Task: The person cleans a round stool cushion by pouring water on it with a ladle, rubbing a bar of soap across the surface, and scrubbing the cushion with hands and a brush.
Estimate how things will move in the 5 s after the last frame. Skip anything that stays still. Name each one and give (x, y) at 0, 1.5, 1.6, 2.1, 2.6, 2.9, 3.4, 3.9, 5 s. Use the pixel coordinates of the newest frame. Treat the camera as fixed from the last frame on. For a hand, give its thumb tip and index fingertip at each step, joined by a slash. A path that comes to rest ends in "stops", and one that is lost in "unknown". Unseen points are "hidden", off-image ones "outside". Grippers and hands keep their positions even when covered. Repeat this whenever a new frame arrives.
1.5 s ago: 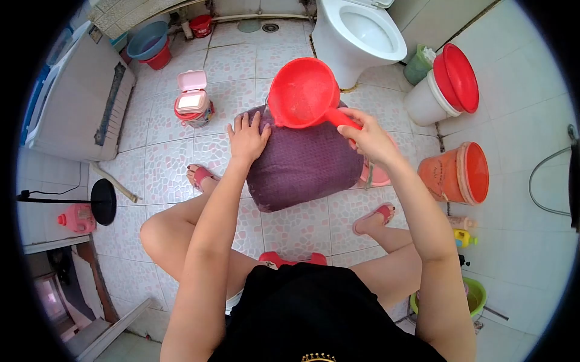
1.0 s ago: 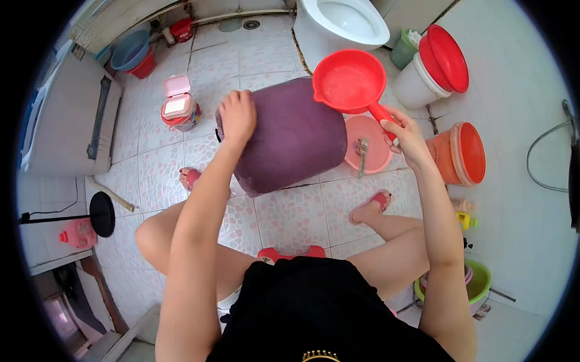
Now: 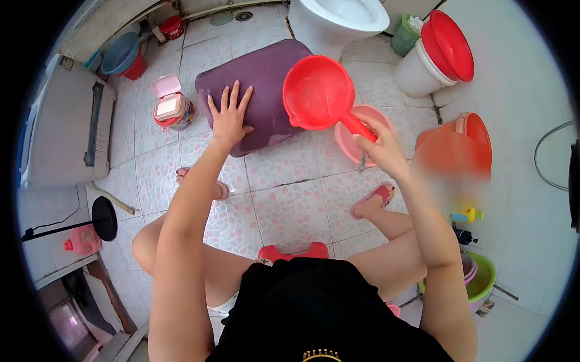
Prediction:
purple round cushioned stool: (258, 96) (251, 81) (251, 81) (250, 85) (265, 87) (270, 91) (281, 93) (281, 93) (269, 82)
red plastic water ladle: (320, 93) (214, 42) (209, 42) (197, 36) (431, 69) (479, 121) (490, 142) hidden hidden
left hand: (250, 127)/(251, 88) (226, 81)/(185, 72) (227, 82)/(187, 72) (232, 95)/(192, 83) (243, 112)/(236, 76) (238, 114)/(237, 81) (461, 150)/(468, 135) (439, 147)/(437, 129) (224, 102)/(223, 108)
right hand: (355, 137)/(354, 117) (243, 64)/(244, 43) (238, 63)/(237, 42) (242, 63)/(231, 41) (439, 110)/(433, 107) (469, 133)/(466, 132) (483, 149)/(477, 145) (436, 114)/(426, 107) (308, 56)/(317, 60)

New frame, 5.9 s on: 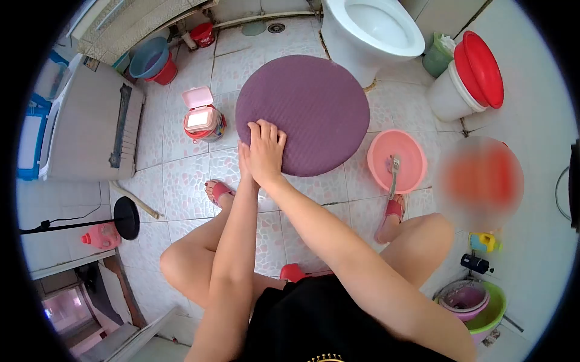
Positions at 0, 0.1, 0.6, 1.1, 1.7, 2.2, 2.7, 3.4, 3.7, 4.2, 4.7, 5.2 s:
purple round cushioned stool: (303, 115) (299, 117) (299, 115) (301, 114) (301, 114) (301, 114) (301, 114) (301, 114) (301, 114) (301, 114) (304, 121) (298, 138)
white bar of soap: (198, 119) (198, 119) (198, 119) (198, 119) (198, 119) (203, 119) (202, 115) (190, 103) (196, 101) (294, 122) (302, 124) (326, 135)
left hand: (239, 143)/(255, 138) (233, 142)/(239, 135) (275, 138)/(267, 118) (288, 170)/(284, 142) (180, 144)/(179, 134) (198, 127)/(197, 113) (199, 122)/(199, 106) (188, 110)/(184, 107) (192, 103)/(195, 97) (282, 135)/(279, 111) (259, 80)/(252, 76) (262, 150)/(249, 126)
right hand: (244, 145)/(252, 124) (246, 150)/(252, 127) (286, 142)/(293, 117) (310, 162)/(309, 141) (207, 133)/(205, 124) (208, 133)/(215, 112) (208, 127)/(209, 107) (202, 127)/(208, 112) (187, 96)/(197, 88) (284, 136)/(289, 110) (296, 135)/(298, 112) (374, 123)/(382, 109)

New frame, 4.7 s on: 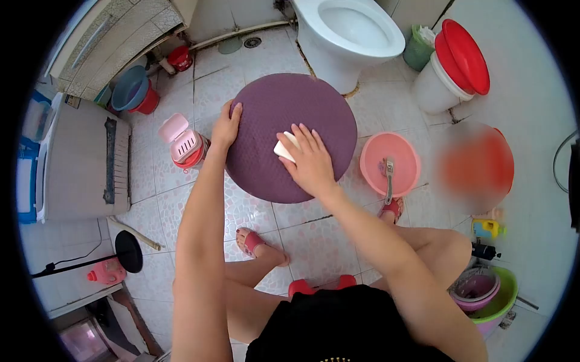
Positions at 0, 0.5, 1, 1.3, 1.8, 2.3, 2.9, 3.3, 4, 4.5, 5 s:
purple round cushioned stool: (291, 138) (287, 158) stops
white bar of soap: (288, 147) (315, 155) (315, 155) (315, 155) (315, 155) (315, 155) (315, 155) (315, 155) (295, 133) (290, 156) (267, 148)
left hand: (239, 105)/(232, 100) (251, 179)/(234, 157) (380, 180)/(384, 173) (372, 171)/(374, 170) (357, 172)/(354, 168) (361, 161)/(368, 160) (289, 103)/(295, 90) (243, 130)/(244, 110) (244, 162)/(223, 150) stops
right hand: (283, 159)/(282, 135) (362, 137)/(368, 120) (387, 171)/(386, 168) (372, 168)/(369, 166) (376, 172)/(371, 171) (389, 160)/(381, 163) (322, 84)/(302, 87) (284, 88)/(270, 97) (282, 135)/(280, 113) (286, 173)/(272, 163) (260, 165)/(254, 153)

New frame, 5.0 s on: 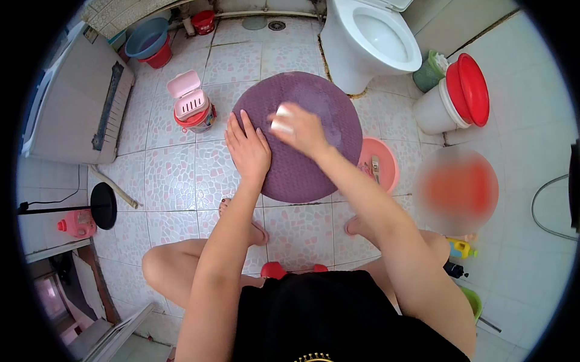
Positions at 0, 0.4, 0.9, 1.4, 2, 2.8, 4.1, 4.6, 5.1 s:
white bar of soap: (285, 119) (291, 117) (275, 129) (302, 90) (278, 120) (284, 96) (231, 103) (315, 71) (231, 112)
left hand: (257, 130)/(243, 112) (257, 130)/(244, 111) (251, 131)/(242, 114) (250, 128)/(243, 111) (246, 132)/(240, 117) (246, 133)/(240, 116) (240, 136)/(227, 126) stops
right hand: (275, 132)/(272, 120) (283, 131)/(279, 116) (266, 141)/(263, 130) (294, 98)/(292, 84) (270, 135)/(263, 117) (274, 108)/(272, 89) (225, 116)/(222, 101) (304, 72)/(311, 64) (226, 123)/(223, 109)

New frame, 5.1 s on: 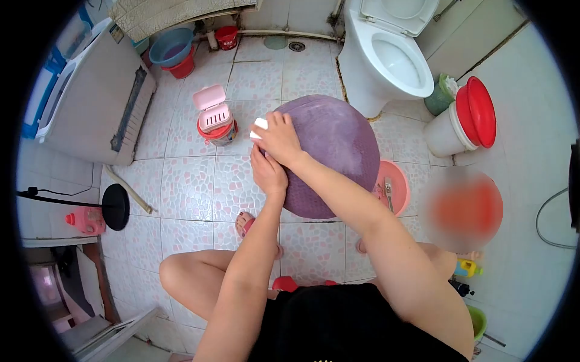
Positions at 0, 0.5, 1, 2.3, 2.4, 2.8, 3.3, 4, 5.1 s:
white bar of soap: (260, 129) (355, 109) (295, 148) (283, 194) (295, 205) (278, 176) (266, 159) (287, 174) (345, 191)
left hand: (267, 152)/(256, 141) (269, 151)/(257, 140) (264, 150)/(258, 139) (241, 161)/(259, 147) (242, 161)/(259, 148) (246, 162)/(260, 149) (246, 164)/(260, 154) (266, 166)/(257, 155) (319, 165)/(324, 147)
right hand: (255, 138)/(253, 125) (344, 111)/(350, 101) (287, 159)/(289, 142) (280, 206)/(272, 194) (290, 216)/(282, 204) (273, 190)/(264, 175) (261, 172)/(258, 158) (278, 184)/(276, 168) (333, 200)/(338, 186)

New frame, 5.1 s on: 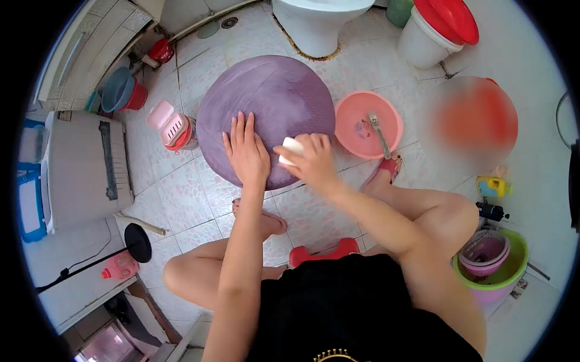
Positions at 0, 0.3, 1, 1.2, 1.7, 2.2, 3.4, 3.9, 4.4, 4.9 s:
white bar of soap: (291, 151) (306, 91) (298, 154) (297, 148) (290, 62) (280, 150) (282, 153) (316, 77) (331, 121) (337, 115)
left hand: (255, 135)/(251, 115) (256, 139)/(252, 117) (257, 139)/(253, 118) (257, 139)/(253, 118) (258, 141)/(253, 118) (252, 145)/(240, 125) (251, 147)/(244, 126) (253, 143)/(247, 122) (257, 144)/(256, 121) (258, 144)/(257, 120)
right hand: (283, 165)/(278, 150) (293, 104)/(292, 86) (286, 166)/(284, 146) (285, 159)/(282, 139) (278, 70)/(280, 56) (273, 164)/(268, 145) (274, 169)/(268, 148) (301, 81)/(307, 67) (316, 123)/(327, 110) (327, 109)/(339, 99)

